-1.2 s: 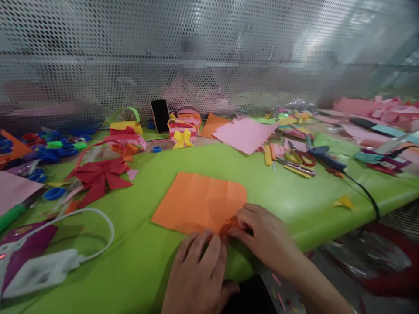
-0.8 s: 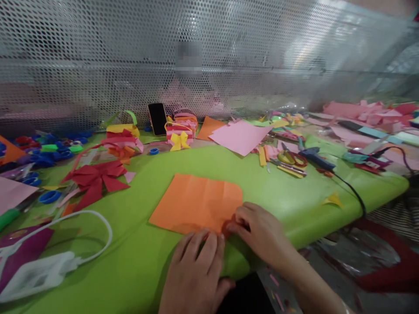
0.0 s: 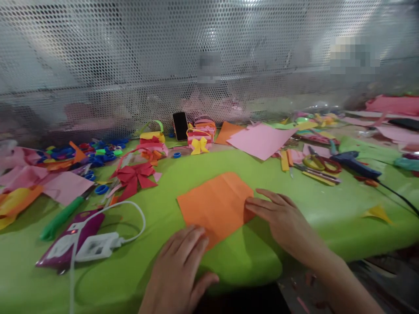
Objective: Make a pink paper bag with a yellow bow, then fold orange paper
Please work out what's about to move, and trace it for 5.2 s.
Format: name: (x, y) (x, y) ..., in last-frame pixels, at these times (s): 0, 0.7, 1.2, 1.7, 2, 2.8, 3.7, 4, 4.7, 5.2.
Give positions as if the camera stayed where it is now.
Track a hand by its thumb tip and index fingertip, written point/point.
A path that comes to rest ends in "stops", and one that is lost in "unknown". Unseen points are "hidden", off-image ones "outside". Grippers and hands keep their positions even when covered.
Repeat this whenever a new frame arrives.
creased orange paper sheet: (216, 208) (212, 217) (207, 213) stops
left hand: (224, 281)/(212, 242) (221, 267)/(224, 263) (214, 252)/(217, 253) (211, 246)/(213, 252) (210, 245)/(212, 253) (209, 241)/(211, 254) (223, 271)/(221, 243) (219, 275)/(228, 247) (215, 285)/(216, 255) (239, 286)/(226, 244)
right hand: (277, 215)/(246, 206) (243, 255)/(236, 257) (237, 242)/(231, 249) (233, 237)/(234, 248) (234, 236)/(235, 247) (235, 233)/(235, 245) (235, 235)/(240, 244) stops

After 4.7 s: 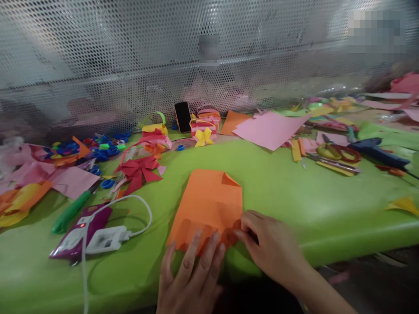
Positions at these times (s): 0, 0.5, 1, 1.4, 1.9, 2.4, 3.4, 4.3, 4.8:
creased orange paper sheet: (209, 208) (210, 206) (224, 194) (219, 181) (219, 182) (222, 184) (209, 170) (216, 187) (217, 189)
left hand: (222, 277)/(223, 248) (247, 279)/(233, 237) (231, 262)/(224, 224) (206, 201)/(206, 185) (192, 179)/(186, 160) (179, 160)/(183, 156) (188, 165)/(190, 164) (188, 161)/(187, 162) unknown
right hand: (241, 228)/(247, 238) (241, 227)/(245, 236) (268, 194)/(249, 189) (240, 180)/(227, 171) (233, 155)/(226, 145) (238, 152)/(229, 149) (250, 185)/(247, 200) (228, 173)/(229, 170) (233, 174)/(232, 170)

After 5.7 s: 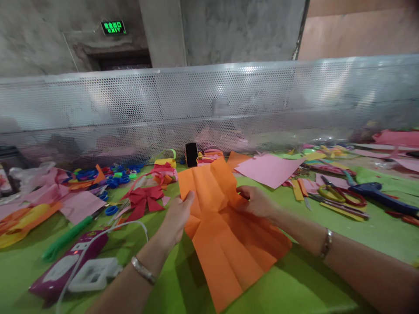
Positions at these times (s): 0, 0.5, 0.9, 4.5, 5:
creased orange paper sheet: (224, 222) (227, 223) (226, 224) (222, 217) (218, 215)
right hand: (232, 207)/(228, 197) (245, 206)/(238, 188) (244, 208)/(232, 202) (243, 201)/(235, 201) (239, 204)/(231, 196)

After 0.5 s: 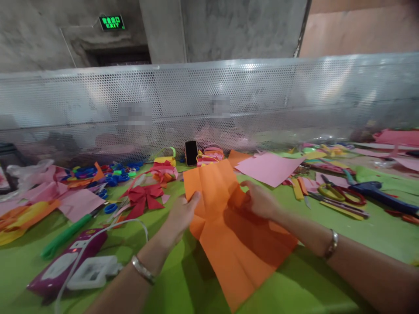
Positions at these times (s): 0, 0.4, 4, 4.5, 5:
creased orange paper sheet: (227, 222) (226, 223) (221, 215) (218, 214) (228, 222)
right hand: (244, 205)/(237, 187) (244, 206)/(232, 200) (243, 199)/(234, 200) (239, 203)/(230, 194) (234, 205)/(226, 198)

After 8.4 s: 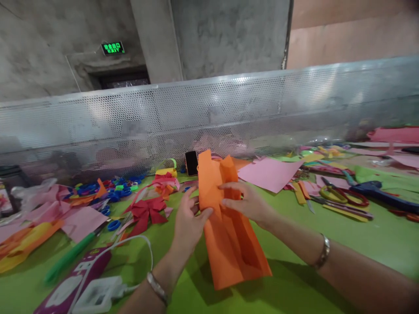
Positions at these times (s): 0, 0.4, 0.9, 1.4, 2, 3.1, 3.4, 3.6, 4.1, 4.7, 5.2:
creased orange paper sheet: (227, 222) (228, 228) (227, 226) (227, 228) (226, 226) (230, 219) (231, 217) (238, 225) (241, 241) (240, 237) (252, 239)
left hand: (213, 207)/(197, 187) (214, 207)/(206, 187) (211, 207)/(202, 192) (210, 203)/(203, 193) (210, 207)/(209, 204) (206, 202)/(203, 194) (206, 203)/(204, 197) (209, 204)/(208, 198) (212, 210)/(216, 205) (213, 207)/(215, 203) (220, 217)/(226, 205)
right hand: (222, 200)/(219, 189) (218, 205)/(216, 206) (220, 203)/(215, 206) (220, 202)/(218, 208) (218, 202)/(215, 205) (227, 194)/(224, 195) (234, 187)/(234, 157) (230, 190)/(220, 168) (224, 202)/(211, 203) (223, 200)/(218, 201) (228, 198)/(229, 206)

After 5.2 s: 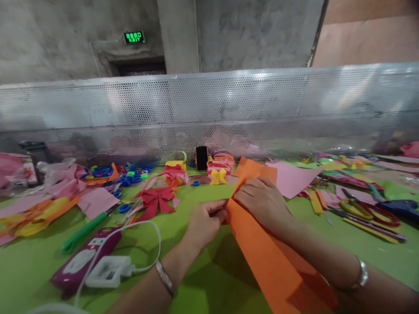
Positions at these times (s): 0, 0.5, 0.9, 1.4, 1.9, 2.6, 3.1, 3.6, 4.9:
creased orange paper sheet: (263, 240) (256, 245) (257, 248) (250, 255) (250, 246) (251, 242) (251, 236) (254, 241) (247, 221)
left hand: (230, 213)/(237, 202) (223, 212)/(226, 192) (218, 194)/(230, 199) (225, 199)/(235, 206) (227, 203)/(229, 204) (216, 210)/(222, 218) (216, 206)/(221, 208) (219, 207)/(225, 205) (217, 206)/(219, 206)
right hand: (240, 195)/(240, 204) (234, 198)/(236, 208) (235, 198)/(235, 211) (224, 206)/(228, 217) (226, 203)/(232, 211) (226, 197)/(218, 193) (236, 207)/(227, 177) (246, 198)/(248, 208) (225, 205)/(220, 203)

